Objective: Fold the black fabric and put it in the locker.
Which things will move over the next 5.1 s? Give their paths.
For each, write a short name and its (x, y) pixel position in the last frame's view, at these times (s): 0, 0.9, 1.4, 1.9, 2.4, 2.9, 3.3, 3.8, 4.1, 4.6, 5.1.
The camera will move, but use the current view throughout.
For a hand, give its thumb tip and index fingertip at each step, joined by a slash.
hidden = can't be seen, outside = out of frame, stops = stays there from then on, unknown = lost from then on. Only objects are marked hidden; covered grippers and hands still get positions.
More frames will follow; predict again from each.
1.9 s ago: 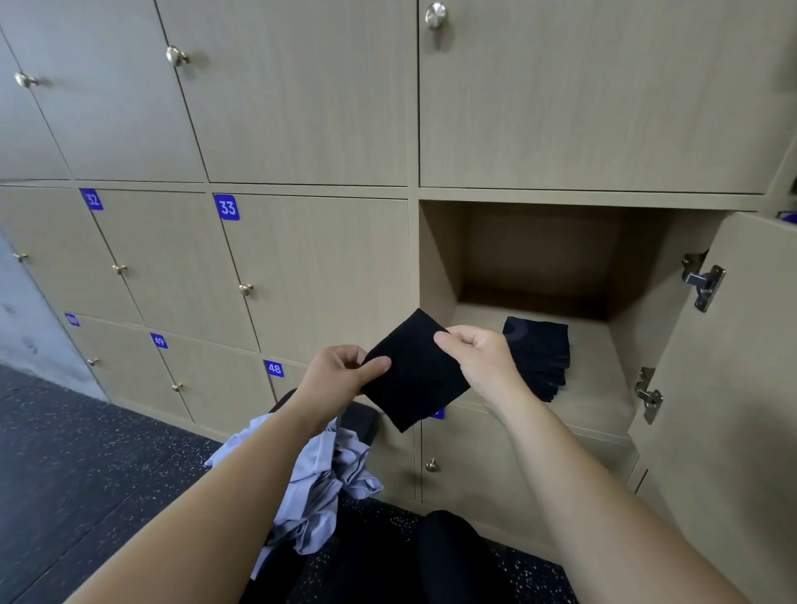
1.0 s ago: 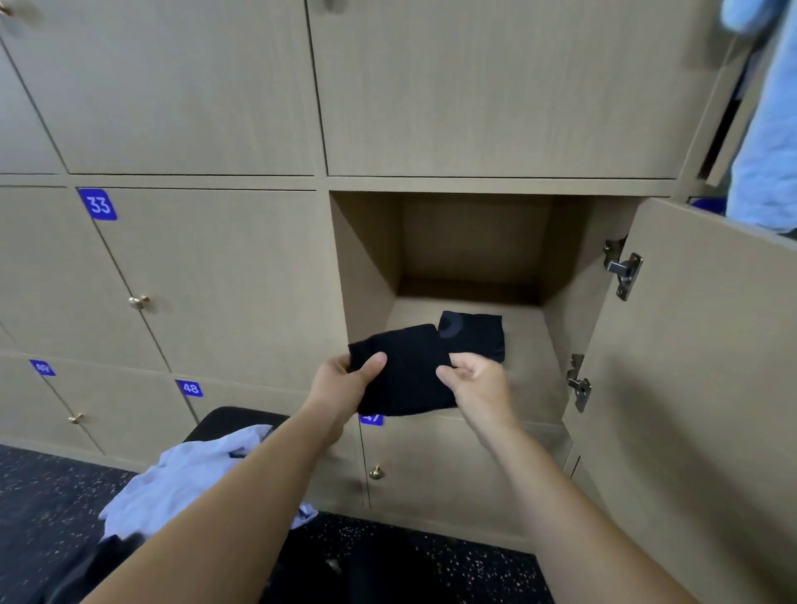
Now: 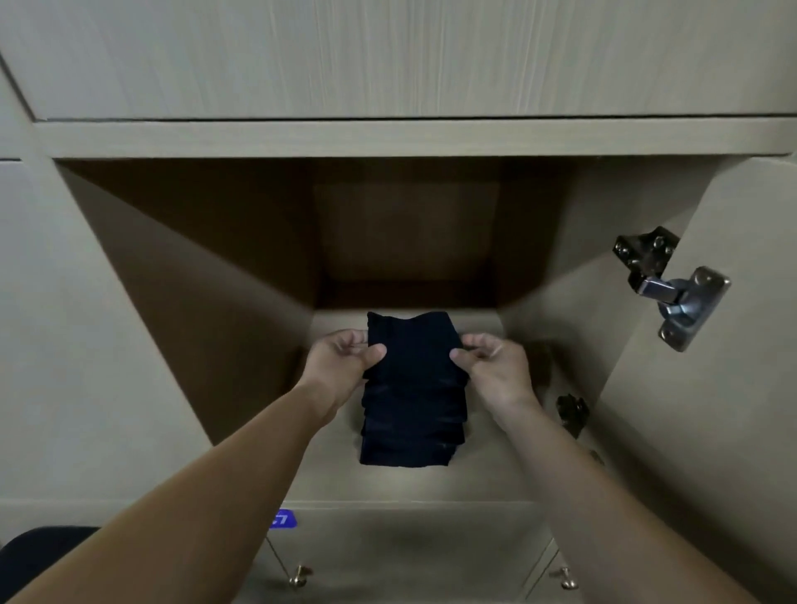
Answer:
folded black fabric sleeve: (413, 352) (413, 375) stops
left hand: (381, 348)/(390, 342) (400, 369)/(404, 341) (398, 387)/(396, 355) (333, 444)/(325, 388) outside unknown
right hand: (453, 353)/(456, 338) (440, 375)/(428, 342) (436, 389)/(434, 360) (421, 402)/(428, 356) outside outside outside outside outside unknown

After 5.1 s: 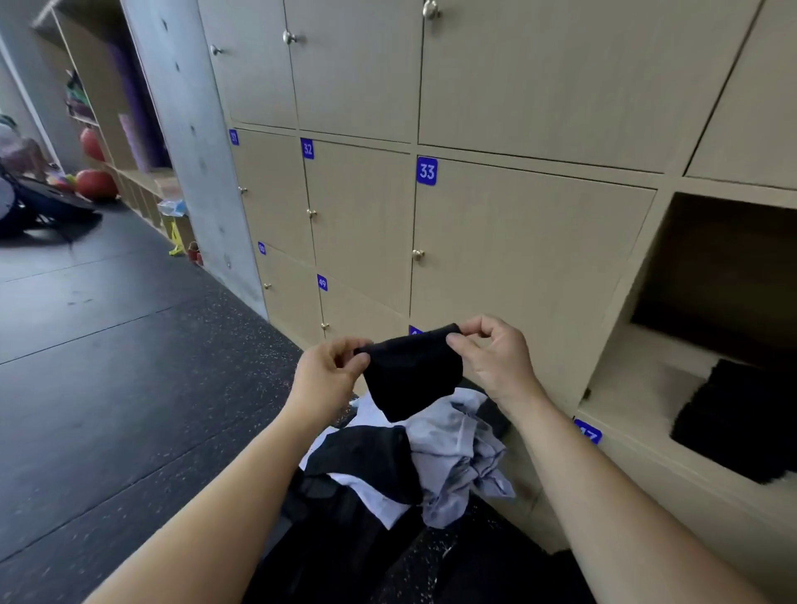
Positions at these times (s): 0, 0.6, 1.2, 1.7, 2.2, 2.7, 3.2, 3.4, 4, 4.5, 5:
black fabric sleeve with gray ring: (410, 371) (531, 381) (565, 369) (603, 399) (629, 380) (650, 387) (739, 386) (790, 387) outside (784, 391) (784, 395)
left hand: (361, 355)/(374, 346) (527, 311)/(506, 357) (560, 308)/(553, 330) (603, 328)/(575, 356) (618, 310)/(611, 327) (622, 317)/(618, 329) (712, 362)/(692, 382) (741, 366)/(729, 387) (755, 358)/(776, 361) (745, 377)/(739, 366) (756, 391)/(760, 369)
right hand: (443, 333)/(447, 337) (551, 323)/(563, 324) (612, 352)/(622, 390) (646, 380)/(652, 390) (675, 374)/(647, 385) (686, 380)/(677, 372) (774, 398)/(788, 419) outside outside outside outside

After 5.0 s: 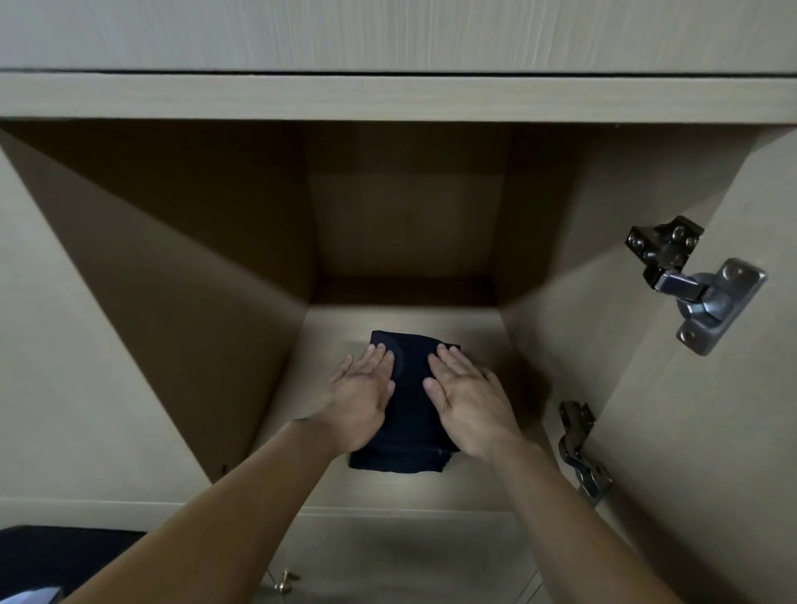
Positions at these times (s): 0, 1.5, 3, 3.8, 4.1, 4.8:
left hand: (389, 376)/(390, 340) outside outside outside outside outside
right hand: (428, 373)/(430, 349) outside outside outside outside outside

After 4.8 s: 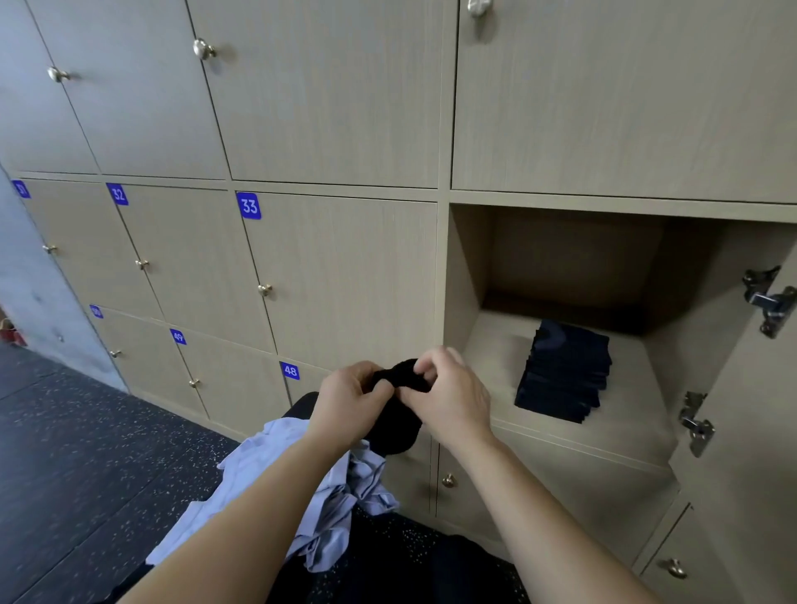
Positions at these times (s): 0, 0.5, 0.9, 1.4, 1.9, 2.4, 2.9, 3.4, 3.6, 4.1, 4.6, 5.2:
black fabric sleeve with gray ring: (396, 405) (407, 407) (413, 393) (445, 412) (525, 358) (586, 305) (588, 314) (585, 323) (584, 326) (584, 326) (584, 326) (569, 342)
left hand: (380, 384)/(393, 387) (398, 406)/(384, 389) (389, 384)/(388, 378) (423, 373)/(404, 407) (481, 347)/(488, 367) (540, 309)/(547, 319) (551, 318)/(560, 321) (547, 323)/(536, 310) (570, 327)/(569, 309) (560, 357)/(554, 336) (569, 364)/(534, 323) (550, 420)/(531, 373)
right hand: (401, 385)/(412, 365) (422, 385)/(430, 393) (436, 378)/(438, 384) (454, 393)/(459, 394) (530, 384)/(532, 385) (601, 323)/(595, 335) (601, 334)/(600, 333) (606, 336)/(612, 330) (591, 331)/(597, 312) (573, 358)/(582, 343) (572, 346)/(578, 325) (551, 386)/(559, 349)

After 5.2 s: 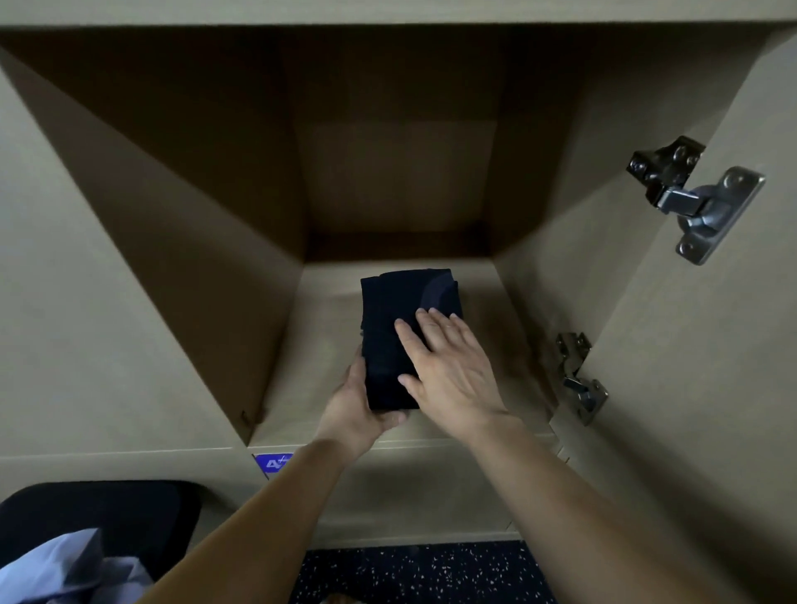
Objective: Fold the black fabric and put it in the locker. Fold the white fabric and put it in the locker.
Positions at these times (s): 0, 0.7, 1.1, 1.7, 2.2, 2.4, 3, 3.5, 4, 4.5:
black fabric sleeve with gray ring: (410, 315) (444, 294) (474, 269) (488, 252) stops
stack of folded black fabric: (398, 370) (431, 339) (459, 315) (474, 295) (480, 288) stops
left hand: (409, 418)/(374, 352) (439, 375)/(401, 325) (462, 345)/(431, 296) (478, 325)/(441, 280) (455, 336)/(432, 304) (422, 328)/(400, 289) outside/(122, 504) outside outside outside
right hand: (400, 376)/(402, 316) (441, 349)/(439, 298) (468, 308)/(461, 257) (484, 300)/(475, 244) (488, 294)/(481, 263) (478, 296)/(470, 265) (278, 474)/(272, 399) outside outside outside

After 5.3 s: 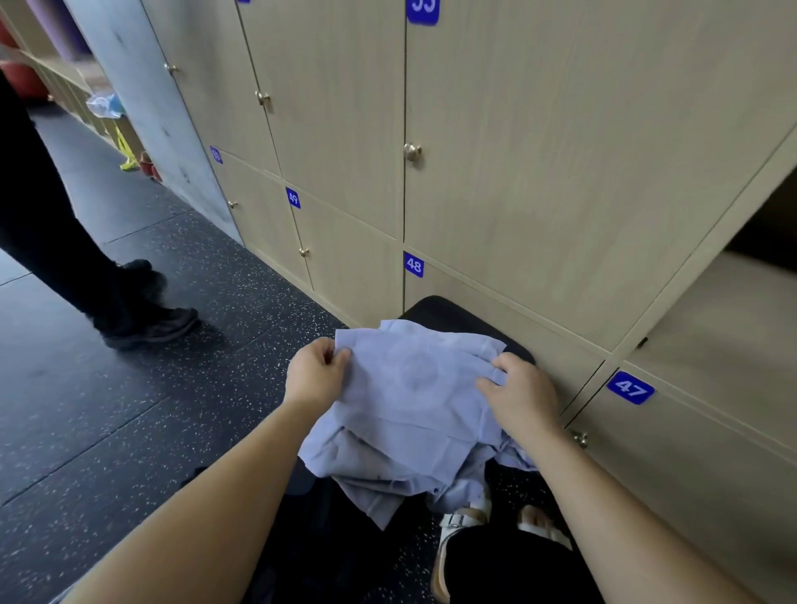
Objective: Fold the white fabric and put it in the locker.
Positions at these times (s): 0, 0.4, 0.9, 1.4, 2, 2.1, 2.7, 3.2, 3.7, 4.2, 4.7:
white fabric sleeve: (417, 376) (463, 361) (586, 371) outside outside outside outside outside (775, 408) (760, 385) (757, 394)
left hand: (341, 351)/(335, 368) (396, 307)/(399, 319) (554, 256)/(525, 277) (737, 329)/(698, 376) outside outside outside outside (796, 375)/(759, 353) (784, 353)/(752, 326) (755, 386)/(777, 372)
right hand: (484, 376)/(491, 380) (557, 406)/(538, 385) (683, 377)/(731, 402) outside outside outside outside outside outside outside outside

